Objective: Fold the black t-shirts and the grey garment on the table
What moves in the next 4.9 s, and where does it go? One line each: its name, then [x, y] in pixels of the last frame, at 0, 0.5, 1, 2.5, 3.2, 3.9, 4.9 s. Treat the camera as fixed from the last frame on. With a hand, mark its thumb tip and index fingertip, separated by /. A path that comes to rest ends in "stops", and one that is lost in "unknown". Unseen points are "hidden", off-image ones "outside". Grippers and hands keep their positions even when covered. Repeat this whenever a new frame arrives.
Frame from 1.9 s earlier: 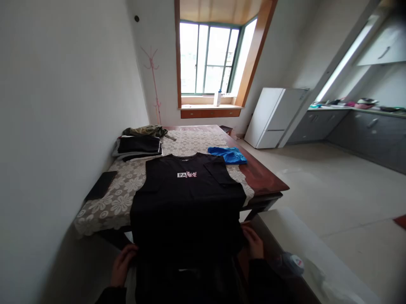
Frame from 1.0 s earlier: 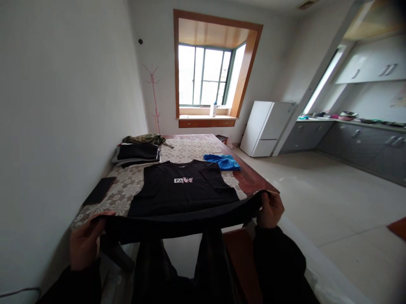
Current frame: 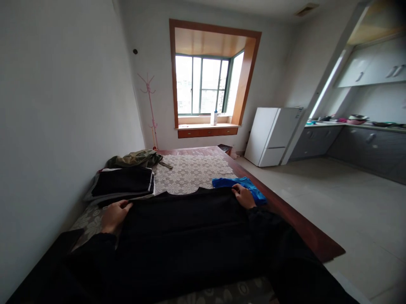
left hand: [131, 203]/[131, 205] [133, 203]/[132, 200] [133, 204]/[136, 199] stops
right hand: [232, 189]/[232, 189] [234, 192]/[232, 188] [233, 190]/[230, 187] [231, 190]/[227, 183] [227, 193]/[225, 182] [228, 194]/[226, 182] [271, 257]/[271, 252]

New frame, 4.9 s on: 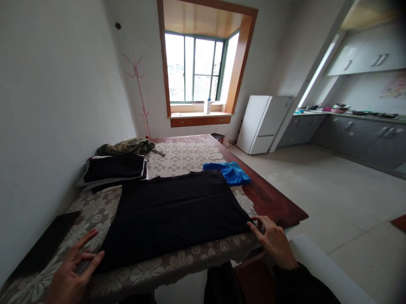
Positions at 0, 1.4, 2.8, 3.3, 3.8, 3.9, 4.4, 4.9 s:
black t-shirt with chest print: [176, 213] [175, 213] [179, 223] [179, 224] [176, 219] stops
right hand: [250, 223]/[251, 220] [248, 221]/[251, 218] [261, 238]/[256, 234] [267, 237]/[264, 233] [248, 187]/[247, 186] [237, 182]/[236, 181] [228, 186]/[228, 184] [227, 186]/[228, 185]

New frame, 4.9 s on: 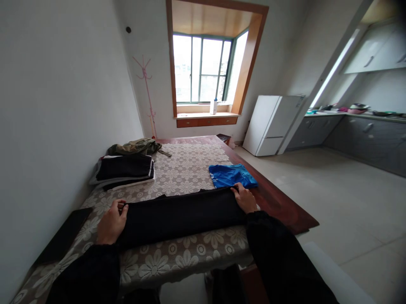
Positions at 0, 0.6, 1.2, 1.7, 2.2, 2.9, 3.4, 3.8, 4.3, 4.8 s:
left hand: [126, 205]/[125, 203] [181, 213]/[182, 199] [184, 216]/[185, 199] [184, 215]/[184, 200] [175, 215]/[174, 200] [148, 219]/[145, 205] [149, 220]/[148, 206] [182, 258]/[188, 232] stops
right hand: [233, 188]/[233, 188] [189, 210]/[187, 196] [188, 214]/[184, 199] [187, 214]/[185, 199] [198, 210]/[197, 196] [226, 203]/[224, 191] [225, 203]/[223, 191] [190, 257]/[183, 233] [186, 259]/[184, 232] [192, 259]/[190, 231]

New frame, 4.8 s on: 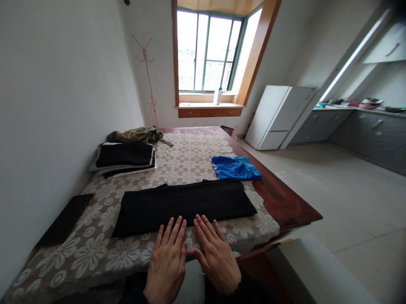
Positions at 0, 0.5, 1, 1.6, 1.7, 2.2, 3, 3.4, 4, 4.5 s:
left hand: [183, 244]/[190, 222] [163, 248]/[170, 223] [151, 240]/[155, 218] [182, 201]/[183, 187] [182, 200]/[183, 187] [180, 198]/[178, 185] [145, 196]/[141, 188] [135, 202]/[126, 191] [120, 204]/[124, 204] [124, 203]/[124, 200]
right hand: [194, 247]/[193, 220] [213, 239]/[216, 214] [223, 223]/[222, 204] [186, 198]/[184, 185] [186, 198]/[184, 185] [189, 196]/[188, 183] [220, 187]/[220, 177] stops

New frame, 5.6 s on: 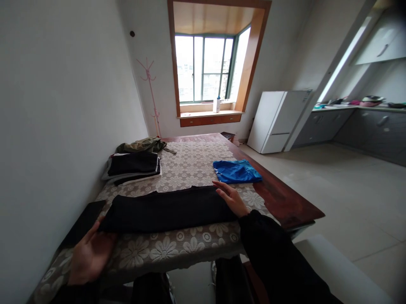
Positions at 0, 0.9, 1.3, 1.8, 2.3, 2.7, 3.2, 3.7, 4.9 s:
black t-shirt with chest print: [174, 209] [191, 200] [197, 204] [206, 203] [207, 205] [207, 205] [204, 206] [199, 208] [190, 191]
left hand: [103, 224]/[107, 214] [170, 186]/[176, 169] [164, 217]/[165, 207] [183, 228]/[190, 213] [180, 227]/[189, 213] [190, 209]/[191, 205] [199, 199]/[199, 187] [189, 197]/[190, 187] [163, 182]/[158, 177]
right hand: [217, 191]/[213, 182] [218, 177]/[199, 179] [206, 194]/[210, 176] [221, 191]/[217, 181] [223, 197]/[220, 185] [224, 198]/[219, 187] [202, 196]/[199, 186] [202, 197]/[200, 185] [200, 174]/[200, 170]

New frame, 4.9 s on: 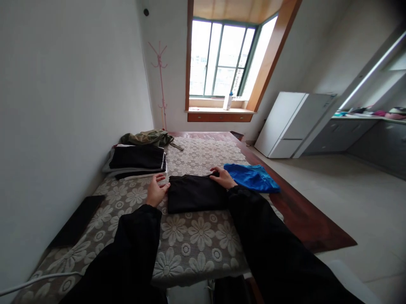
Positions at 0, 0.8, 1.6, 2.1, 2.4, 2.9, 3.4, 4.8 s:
left hand: [169, 182]/[164, 175] [177, 192]/[179, 187] [173, 212]/[178, 184] [173, 188]/[174, 185] [173, 186]/[172, 188] [173, 197]/[171, 188] [170, 208]/[170, 188] [172, 188]/[170, 189]

